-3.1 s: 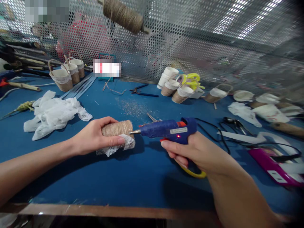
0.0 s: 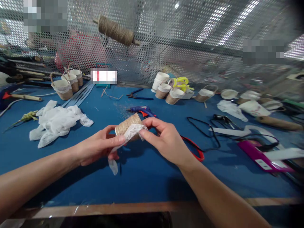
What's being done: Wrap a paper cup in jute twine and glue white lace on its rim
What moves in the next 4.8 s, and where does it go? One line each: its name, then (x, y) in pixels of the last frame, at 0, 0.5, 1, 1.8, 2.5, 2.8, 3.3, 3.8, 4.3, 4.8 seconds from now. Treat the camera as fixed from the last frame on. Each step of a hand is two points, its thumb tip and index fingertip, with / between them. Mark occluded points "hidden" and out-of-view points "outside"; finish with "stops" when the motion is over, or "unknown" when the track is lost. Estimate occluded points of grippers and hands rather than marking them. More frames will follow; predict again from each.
twine-wrapped paper cup: (128, 127) (130, 139) (129, 152) (129, 156) (129, 152) (127, 158) (127, 160) (127, 164) (126, 169) (128, 173)
white lace strip: (130, 134) (126, 131) (128, 143) (128, 148) (132, 155) (128, 149) (129, 149) (130, 152) (130, 157) (133, 157)
left hand: (128, 138)/(126, 131) (120, 131)/(115, 136) (120, 149)/(117, 141) (121, 143)/(116, 144) (130, 175)/(129, 177) (122, 142)/(118, 143) (121, 139)/(116, 141) (123, 142)/(117, 142) (122, 144)/(117, 143) (125, 143)/(123, 137)
right hand: (140, 130)/(141, 132) (138, 135)/(142, 138) (138, 145)/(143, 147) (137, 153)/(144, 154) (136, 153)/(142, 154) (136, 156)/(142, 154) (138, 158)/(142, 155) (138, 161)/(144, 158) (139, 166)/(146, 162) (140, 167)/(148, 162)

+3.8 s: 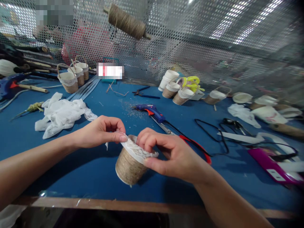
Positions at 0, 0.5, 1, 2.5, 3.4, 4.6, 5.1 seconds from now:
twine-wrapped paper cup: (132, 162) (131, 168) (133, 172) (128, 139) stops
white lace strip: (135, 151) (135, 155) (138, 156) (134, 138) (135, 138) (133, 133) (133, 133)
left hand: (128, 139)/(122, 139) (127, 142)/(122, 141) (130, 141)/(128, 135) (138, 155)/(129, 126) (140, 156)/(129, 128) (135, 137)/(129, 133) (135, 136)/(129, 132)
right hand: (144, 161)/(150, 158) (144, 166)/(153, 162) (146, 167)/(155, 162) (141, 140)/(145, 146) (141, 134)/(143, 144) (145, 131)/(141, 135) (147, 129)/(142, 135)

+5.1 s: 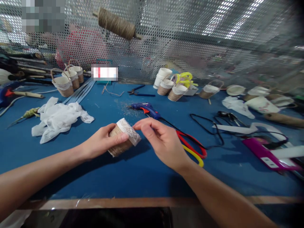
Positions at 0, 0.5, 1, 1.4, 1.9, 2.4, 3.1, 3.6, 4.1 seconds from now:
twine-wrapped paper cup: (123, 139) (122, 138) (121, 133) (122, 132) (123, 133) (122, 136) (121, 135) (125, 129) (123, 130)
white lace strip: (129, 132) (128, 130) (125, 131) (127, 130) (129, 129) (125, 134) (125, 132) (131, 142) (130, 141)
left hand: (130, 134)/(126, 131) (130, 134)/(125, 132) (132, 147)/(122, 120) (130, 149)/(124, 116) (131, 148)/(122, 118) (122, 124)/(121, 125) (120, 124)/(119, 120) (128, 156)/(126, 156) (126, 143)/(126, 118)
right hand: (141, 126)/(137, 132) (137, 129)/(137, 132) (131, 138)/(133, 135) (131, 142)/(137, 146) (131, 135)/(134, 138) (129, 142)/(135, 146) (129, 140)/(134, 142) (134, 135)/(136, 138) (133, 134)/(134, 132)

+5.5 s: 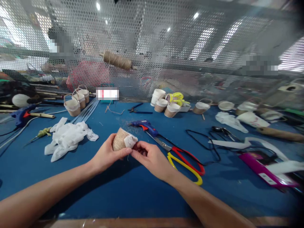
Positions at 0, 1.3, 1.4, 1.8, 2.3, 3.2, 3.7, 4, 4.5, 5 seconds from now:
white lace strip: (130, 141) (130, 154) (129, 152) stops
blue hot glue gun: (146, 126) (159, 131) (157, 133) (170, 141) (168, 144) (167, 143) (166, 142) (166, 142) (168, 141) (169, 141)
left hand: (132, 149)/(124, 138) (126, 153)/(121, 139) (126, 151)/(120, 139) (124, 147)/(119, 137) (124, 145)/(118, 136) (124, 145)/(118, 137) (124, 147)/(119, 137) stops
right hand: (131, 150)/(132, 154) (155, 144)/(152, 142) (154, 146)/(150, 144) (156, 150)/(161, 157) (157, 152)/(167, 161) (156, 149)/(162, 156) (155, 150)/(167, 159) (155, 151)/(167, 162) (157, 149)/(167, 160) (156, 150)/(163, 157)

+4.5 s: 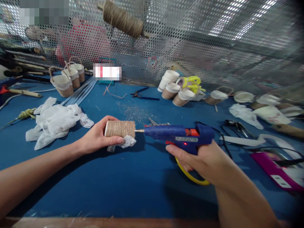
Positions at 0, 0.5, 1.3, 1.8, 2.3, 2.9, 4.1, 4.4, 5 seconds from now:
blue hot glue gun: (183, 136) (183, 136) (177, 133) (176, 133) (177, 129) (177, 128) (179, 127) (175, 132) (177, 128)
right hand: (165, 144)/(176, 157) (164, 145)/(171, 153) (162, 144)/(171, 154) (163, 143)/(170, 154) (164, 139)/(169, 151) (164, 139)/(168, 149) (166, 139)/(168, 148) (163, 142)/(168, 152) (165, 138)/(167, 148)

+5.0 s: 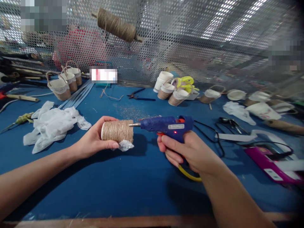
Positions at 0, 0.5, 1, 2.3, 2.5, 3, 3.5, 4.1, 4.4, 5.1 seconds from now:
twine-wrapped paper cup: (117, 132) (119, 131) (118, 129) (132, 125) (131, 125) (131, 132) (130, 135) (119, 150) (118, 152) (118, 153)
white lace strip: (125, 146) (124, 144) (124, 142) (135, 136) (137, 132) (135, 137) (134, 142) (119, 135) (120, 136) (121, 138)
blue hot glue gun: (169, 126) (170, 112) (149, 109) (151, 117) stops
left hand: (120, 145)/(116, 123) (122, 143)/(117, 123) (121, 140)/(117, 122) (126, 145)/(117, 127) (124, 151)/(125, 139) (124, 145)/(135, 141) (127, 152)/(132, 156) (112, 123)/(107, 123) (112, 123)/(108, 123) (114, 126)/(109, 127)
right hand: (159, 137)/(161, 146) (162, 115)/(167, 119) (152, 111)/(153, 111) (141, 133)/(141, 133) (141, 133)/(142, 135) (136, 138)/(135, 139) (134, 143)/(134, 142) (131, 152)/(132, 154) (131, 154)/(133, 157) (132, 156)/(134, 158)

